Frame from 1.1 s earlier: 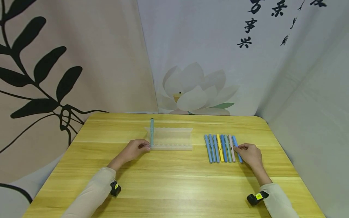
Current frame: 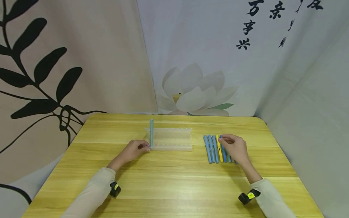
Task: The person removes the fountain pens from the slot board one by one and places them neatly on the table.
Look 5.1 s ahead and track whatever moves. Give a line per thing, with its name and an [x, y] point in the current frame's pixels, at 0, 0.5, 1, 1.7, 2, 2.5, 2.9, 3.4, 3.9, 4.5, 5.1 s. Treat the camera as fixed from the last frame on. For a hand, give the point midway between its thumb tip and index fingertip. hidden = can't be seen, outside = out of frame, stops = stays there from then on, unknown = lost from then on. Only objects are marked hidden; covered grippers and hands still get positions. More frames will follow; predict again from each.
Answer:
teal green fountain pen: [152, 133] [152, 133] [152, 133] [152, 133] [152, 133] [152, 133] [152, 133] [153, 131] [161, 128] [175, 127] [194, 128]
right hand: [216, 138] [194, 136] [175, 138] [156, 138] [153, 136] [149, 136] [148, 137] [149, 134] [157, 132] [170, 131] [189, 131]

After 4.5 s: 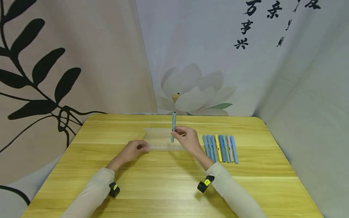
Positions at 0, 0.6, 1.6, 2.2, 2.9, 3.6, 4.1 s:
teal green fountain pen: [173, 127] [193, 128] [224, 131] [238, 138] [240, 146] [240, 148] [239, 149]
right hand: [169, 131] [188, 131] [220, 134] [233, 140] [237, 147] [236, 149] [235, 150]

